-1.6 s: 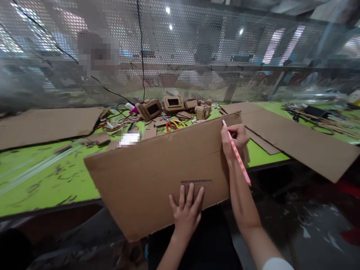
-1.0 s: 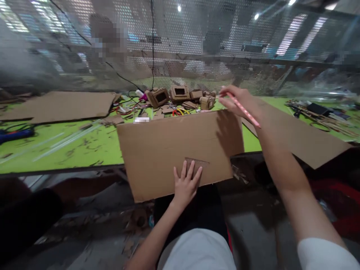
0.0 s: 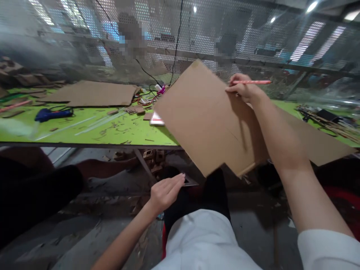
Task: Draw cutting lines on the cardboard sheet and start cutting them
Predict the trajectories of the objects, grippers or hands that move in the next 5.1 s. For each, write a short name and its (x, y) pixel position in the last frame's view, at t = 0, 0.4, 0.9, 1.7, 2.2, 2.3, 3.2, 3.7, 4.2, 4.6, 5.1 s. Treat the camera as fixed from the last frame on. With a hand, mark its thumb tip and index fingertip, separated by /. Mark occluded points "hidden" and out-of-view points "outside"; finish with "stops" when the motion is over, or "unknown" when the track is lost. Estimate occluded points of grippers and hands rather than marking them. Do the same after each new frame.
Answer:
notched cardboard sheet: (213, 121) (243, 121) (229, 144) (214, 139) stops
pink pencil: (250, 83) (272, 178) (248, 204) (232, 200) (233, 199) (235, 200) (245, 208) (244, 210) (242, 210) (241, 209) (252, 177)
clear triangular ruler: (188, 181) (194, 184) (205, 167) (209, 158) (208, 155) stops
left hand: (179, 184)/(186, 180) (185, 185)/(192, 181) (201, 175)/(208, 167) (209, 171)/(216, 160) (206, 167)/(214, 158) stops
right hand: (224, 89)/(230, 85) (257, 147)/(265, 153) (237, 175)/(244, 182) (221, 173)/(228, 179) (221, 173)/(227, 178) (222, 174)/(227, 178) (233, 190)/(231, 193) (230, 191)/(230, 194) (228, 191)/(227, 195) (230, 191)/(226, 194) (232, 160)/(232, 160)

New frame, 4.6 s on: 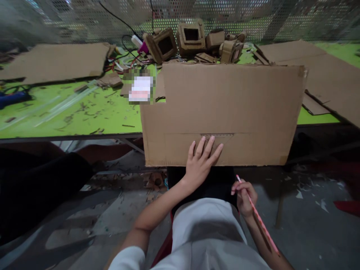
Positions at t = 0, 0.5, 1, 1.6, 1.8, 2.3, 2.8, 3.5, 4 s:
pink pencil: (256, 214) (284, 184) (279, 128) (266, 94) (273, 124) (271, 134) (271, 139) (274, 133) (274, 133)
right hand: (242, 189)/(236, 191) (250, 153)/(249, 153) (226, 123)/(236, 133) (255, 116)/(262, 98) (256, 114)/(259, 110) (242, 110)/(243, 115) (237, 112)/(236, 116) (226, 125)/(237, 136) (225, 124)/(236, 135)

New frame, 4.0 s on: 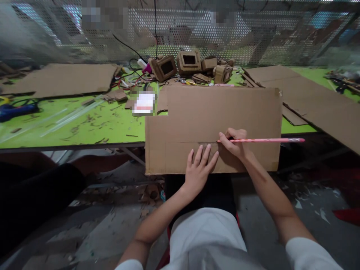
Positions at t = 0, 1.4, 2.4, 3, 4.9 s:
notched cardboard sheet: (215, 130) (215, 130) (215, 130) (215, 131) (217, 140)
pink pencil: (260, 140) (242, 140) (237, 140) (243, 137) (323, 139)
clear triangular ruler: (211, 148) (209, 150) (209, 148) (210, 148) (296, 110)
right hand: (219, 134)/(229, 143) (201, 135)/(210, 137) (203, 135)/(213, 142) (213, 127)/(217, 135) (289, 112)/(301, 116)

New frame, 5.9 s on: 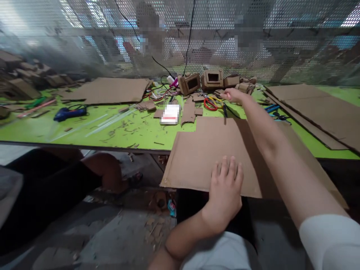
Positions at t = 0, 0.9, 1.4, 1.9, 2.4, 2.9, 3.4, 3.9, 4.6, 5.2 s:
notched cardboard sheet: (247, 156) (248, 144) (243, 140) (242, 139) (245, 139) (247, 145) (248, 153) (242, 151) (242, 142) (239, 145)
pink pencil: (231, 92) (306, 171) (292, 170) (290, 169) (292, 167) (294, 164) (289, 159) (291, 166) (275, 168) (279, 171)
left hand: (234, 186)/(241, 164) (231, 184)/(241, 167) (235, 182)/(238, 168) (235, 183)/(238, 169) (234, 182)/(238, 167) (233, 204)/(228, 206) (231, 179)/(232, 188) (225, 172)/(228, 175) stops
right hand: (220, 92)/(225, 93) (255, 151)/(266, 161) (241, 152)/(253, 163) (241, 152)/(252, 162) (242, 149)/(253, 159) (246, 145)/(255, 157) (248, 146)/(257, 157) (247, 150)/(254, 156) (244, 151)/(246, 151) (244, 152)/(247, 158)

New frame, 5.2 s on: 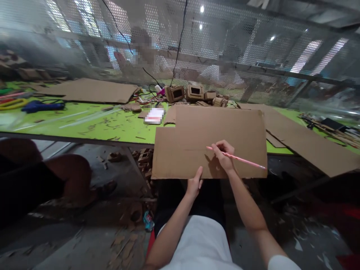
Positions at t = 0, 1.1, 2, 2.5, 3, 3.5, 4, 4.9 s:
pink pencil: (236, 157) (238, 150) (237, 147) (241, 144) (237, 153) (237, 148) (241, 152) (239, 151)
right hand: (212, 144)/(215, 150) (214, 140)/(217, 144) (213, 137)/(216, 141) (216, 138)/(222, 142) (213, 140)/(217, 146) (212, 137)/(216, 142) (214, 144)/(222, 146) (221, 140)/(218, 140)

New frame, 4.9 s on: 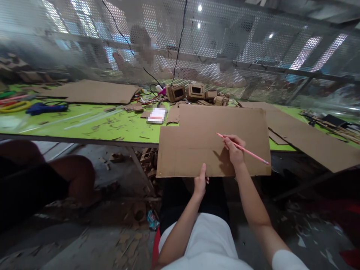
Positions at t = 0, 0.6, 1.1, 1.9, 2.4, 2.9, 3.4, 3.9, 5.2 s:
pink pencil: (242, 149) (248, 145) (247, 148) (233, 150) (233, 151) (234, 150) (233, 150) (233, 150) (238, 152)
right hand: (225, 138)/(221, 137) (227, 138)/(224, 144) (220, 139)/(228, 143) (209, 143)/(216, 150) (210, 143)/(216, 150) (211, 142)/(217, 150) (209, 143)/(216, 151) (209, 143)/(216, 150) (216, 139)/(220, 149)

